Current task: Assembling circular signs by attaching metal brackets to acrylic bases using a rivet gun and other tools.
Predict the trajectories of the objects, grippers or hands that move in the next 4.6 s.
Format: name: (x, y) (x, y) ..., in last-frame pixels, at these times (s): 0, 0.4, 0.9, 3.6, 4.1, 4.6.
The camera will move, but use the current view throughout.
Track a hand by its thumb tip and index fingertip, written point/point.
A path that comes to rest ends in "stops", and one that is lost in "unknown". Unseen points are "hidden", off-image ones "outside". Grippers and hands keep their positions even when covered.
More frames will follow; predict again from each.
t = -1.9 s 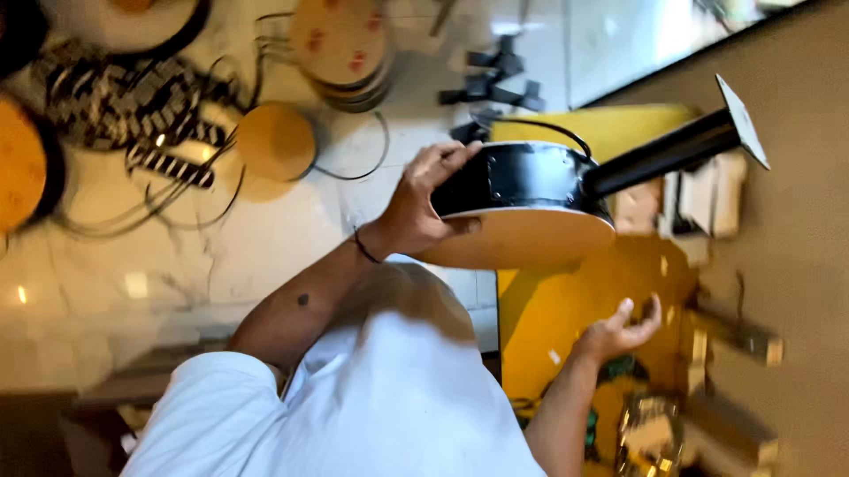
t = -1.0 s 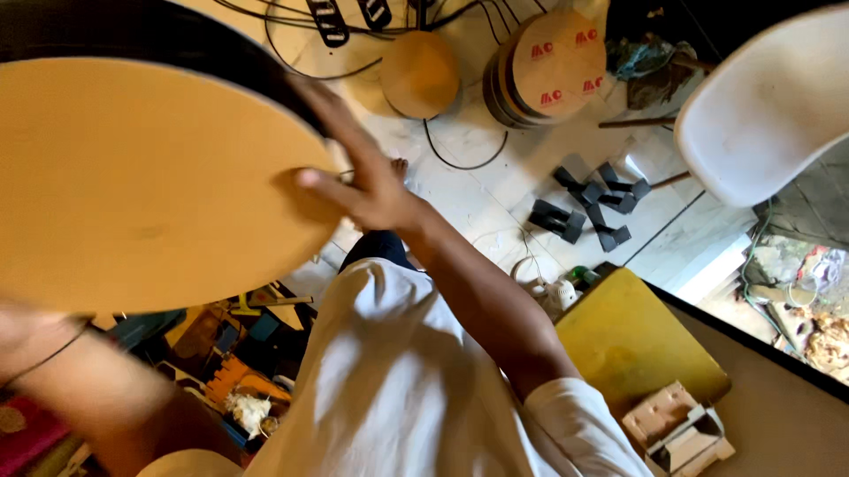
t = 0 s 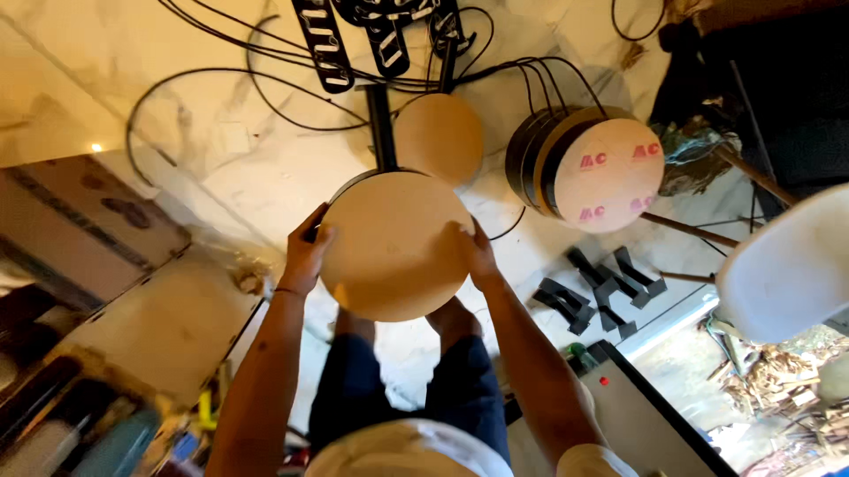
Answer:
round sign with plain tan face and attached bracket: (395, 244) (423, 171) (431, 191) (450, 201) stops
bunch of black power cables: (504, 66) (504, 66) (504, 66) (543, 93) (560, 93) hidden
left hand: (330, 230)/(320, 209) (386, 151)/(379, 133) (399, 174)/(390, 155) (505, 33)/(528, 42) unknown
right hand: (456, 228)/(459, 214) (473, 164)/(483, 159) (476, 186)/(486, 189) (555, 115)/(550, 121) (570, 121)/(566, 115) (519, 190)/(535, 172)

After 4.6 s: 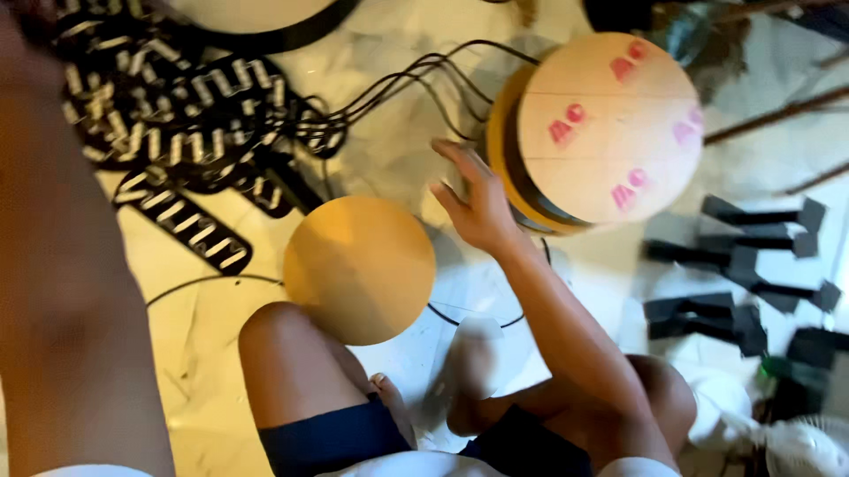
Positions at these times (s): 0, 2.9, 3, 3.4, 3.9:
round sign with red MC logos: (608, 129) hidden hidden hidden outside

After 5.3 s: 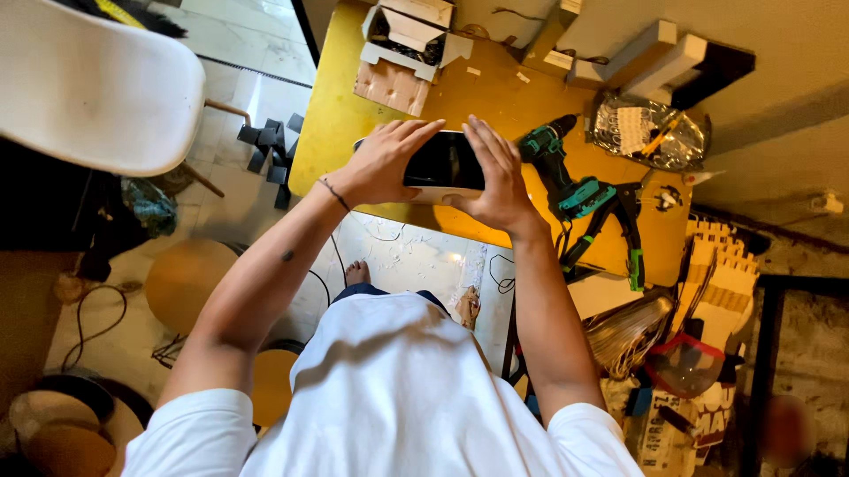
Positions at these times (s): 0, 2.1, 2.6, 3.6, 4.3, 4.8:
round sign with red MC logos: (438, 166) hidden (436, 174) (432, 149) (458, 149) (451, 140)
black metal mounting bracket: hidden (276, 161) (122, 203) (480, 104) (471, 103) (474, 96)
left hand: (414, 195)/(442, 121) (278, 180)/(241, 157) (115, 235)/(63, 208) (452, 98)/(504, 36) (450, 181)/(448, 124) (439, 168)/(443, 118)

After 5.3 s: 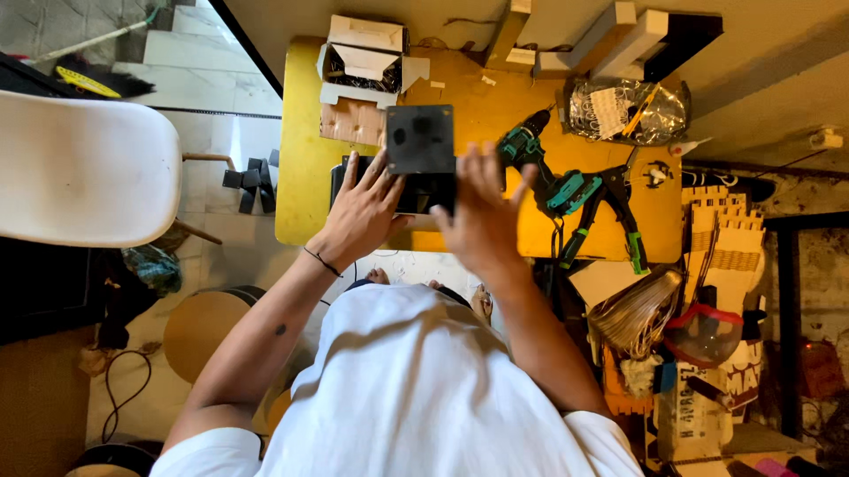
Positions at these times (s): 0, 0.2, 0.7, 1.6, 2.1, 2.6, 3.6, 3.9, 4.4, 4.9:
round sign with red MC logos: (418, 196) (410, 197) (395, 195) (418, 199) (418, 195) (414, 197) (416, 194) (417, 194) (415, 191) (407, 196)
black metal mounting bracket: (421, 146) (435, 147) (440, 155) (451, 159) (462, 168) (460, 183) (458, 173) (465, 184) (461, 168) (447, 153)
left hand: (409, 221)/(408, 173) (409, 224)/(404, 176) (393, 229)/(379, 153) (420, 222)/(417, 165) (418, 223)/(416, 162) (419, 229)/(416, 166) (428, 219)/(417, 177) (422, 221)/(416, 179) (418, 222)/(415, 178) (386, 178)/(405, 149)
right hand: (435, 204)/(460, 153) (415, 189)/(436, 153) (410, 190)/(434, 183) (429, 196)/(448, 194) (421, 218)/(449, 202) (415, 216)/(442, 196) (425, 215)/(446, 197) (428, 218)/(445, 202) (429, 216)/(444, 203) (441, 204)/(446, 186)

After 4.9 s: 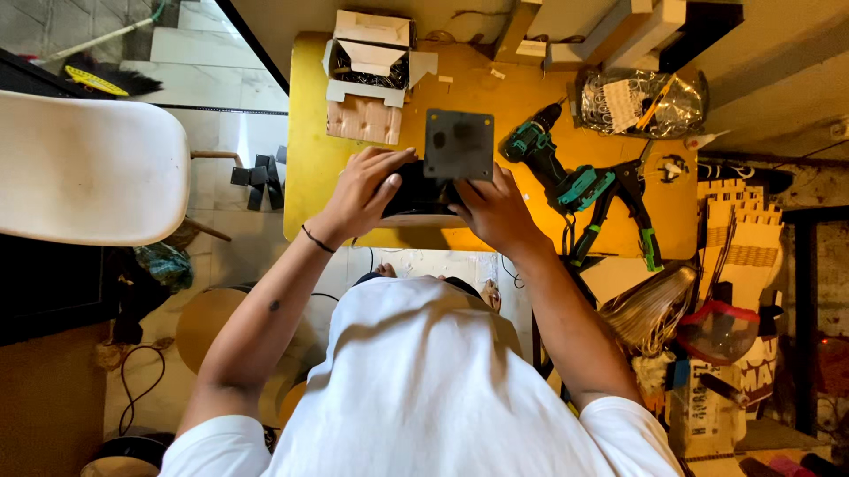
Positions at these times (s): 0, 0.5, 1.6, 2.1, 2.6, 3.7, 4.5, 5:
round sign with red MC logos: (417, 195) (410, 194) (426, 191) (445, 226) (438, 226) stops
black metal mounting bracket: (458, 151) (483, 98) (548, 137) (556, 153) (493, 157) (438, 167) stops
left hand: (396, 178)/(414, 147) (356, 125)/(385, 102) (405, 225)/(426, 158) (411, 196)/(400, 162) (398, 193)/(393, 181) (424, 205)/(419, 208) stops
right hand: (451, 202)/(456, 184) (472, 161)/(474, 140) (541, 169)/(532, 173) (546, 185)/(536, 183) (513, 189)/(502, 197) (458, 205)/(459, 209) (434, 206)/(445, 204) (433, 205)/(446, 204)

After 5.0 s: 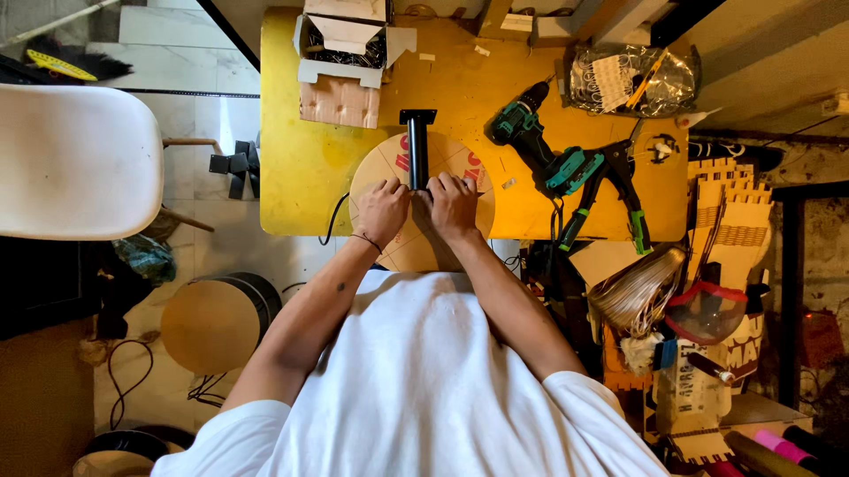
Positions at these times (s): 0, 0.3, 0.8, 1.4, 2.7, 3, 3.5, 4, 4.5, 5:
black metal mounting bracket: (418, 154) (417, 154) (419, 154) (421, 156) (418, 154) (419, 156) (440, 158) (443, 167) (440, 177) (436, 180)
left hand: (411, 194)/(403, 198) (411, 195)/(404, 200) (410, 201)/(403, 202) (413, 197)/(405, 196) (393, 201)/(396, 198) (392, 199)/(402, 196) (395, 202)/(402, 195) (400, 223)/(413, 199) (404, 224)/(422, 218) (431, 194)/(424, 166)
right hand: (416, 191)/(430, 190) (416, 193)/(430, 192) (427, 198)/(436, 192) (441, 185)/(440, 193) (442, 199)/(441, 190) (440, 194)/(437, 190) (429, 154)/(448, 136) (436, 159)/(441, 147) (430, 177)/(436, 152) (425, 179)/(428, 157)

